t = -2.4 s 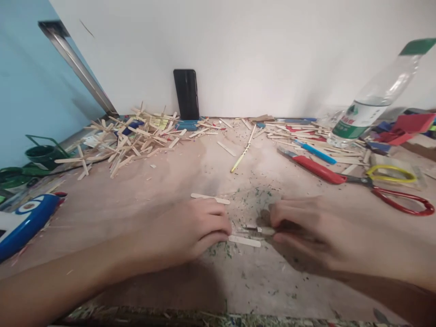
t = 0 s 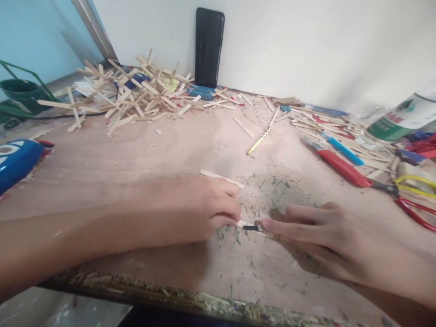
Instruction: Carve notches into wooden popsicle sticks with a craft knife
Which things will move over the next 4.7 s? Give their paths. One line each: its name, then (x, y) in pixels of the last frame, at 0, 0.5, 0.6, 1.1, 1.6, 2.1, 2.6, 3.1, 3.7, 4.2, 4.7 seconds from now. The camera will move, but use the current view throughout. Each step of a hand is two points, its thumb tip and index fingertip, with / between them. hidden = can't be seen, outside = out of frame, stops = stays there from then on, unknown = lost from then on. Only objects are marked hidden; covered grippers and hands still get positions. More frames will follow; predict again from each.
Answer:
craft knife with olive handle: (281, 235) (283, 233) (283, 231) (284, 225) (286, 232) (287, 233) (290, 235) (287, 233) (293, 236) (295, 237) (291, 236)
right hand: (288, 235)/(259, 232) (287, 235)/(259, 230) (286, 233)/(257, 228) (295, 229)/(263, 221) (292, 235)/(261, 229) (287, 232)/(259, 230) (286, 235)/(260, 235) (283, 234)/(256, 231) (281, 236)/(256, 234) (288, 233)/(260, 234) (288, 239)/(261, 228)

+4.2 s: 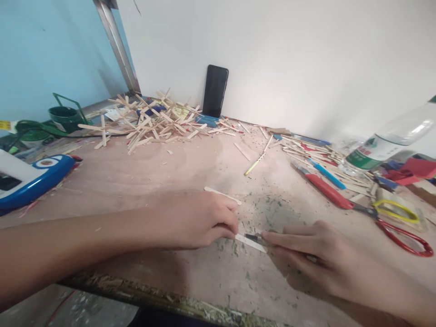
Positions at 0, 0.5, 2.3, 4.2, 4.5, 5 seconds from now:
craft knife with olive handle: (283, 247) (281, 248) hidden hidden (327, 240) (312, 243)
wooden popsicle stick: (243, 240) (243, 240) (244, 240) (255, 250) stops
left hand: (232, 230)/(231, 244) (233, 231)/(230, 244) (233, 231)/(231, 243) (243, 244)/(238, 254) (241, 242)/(233, 256) (242, 251)/(230, 260)

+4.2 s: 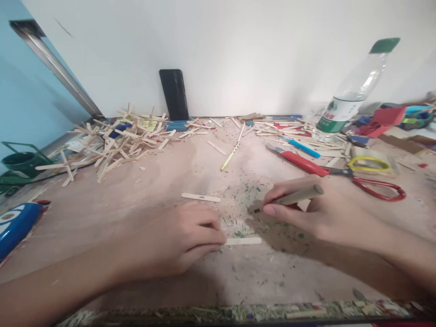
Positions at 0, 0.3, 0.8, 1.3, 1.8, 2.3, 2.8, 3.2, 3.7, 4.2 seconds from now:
craft knife with olive handle: hidden (290, 215) (280, 220) (279, 225) (276, 230) (275, 241) (274, 241) (271, 242) (272, 242) (270, 254)
left hand: (222, 239)/(222, 249) (220, 238)/(218, 253) (222, 246)/(215, 257) (236, 280)/(244, 223) stops

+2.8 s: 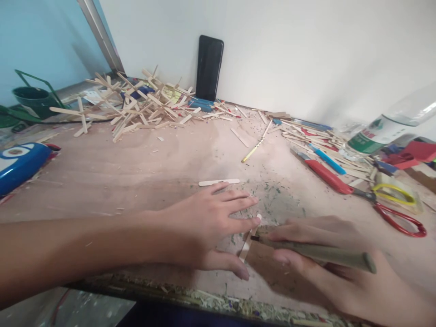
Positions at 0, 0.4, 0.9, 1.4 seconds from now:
craft knife with olive handle: (310, 251) (310, 252) (308, 251) (307, 263)
right hand: (277, 243)/(272, 256) (277, 244)/(270, 253) (276, 245)/(266, 261) (274, 251)/(265, 268)

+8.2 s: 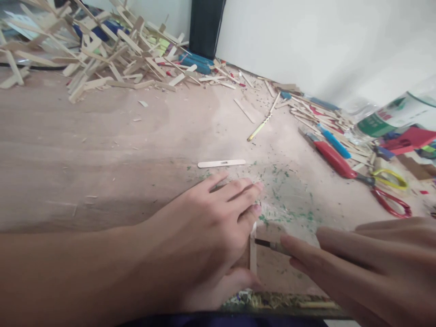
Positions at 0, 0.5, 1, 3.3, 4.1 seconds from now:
craft knife with olive handle: hidden hidden (283, 241) (285, 246) (305, 250)
left hand: (264, 276)/(259, 210) (263, 275)/(258, 210) (265, 280)/(257, 208) (267, 283)/(258, 210) (235, 215)/(257, 222)

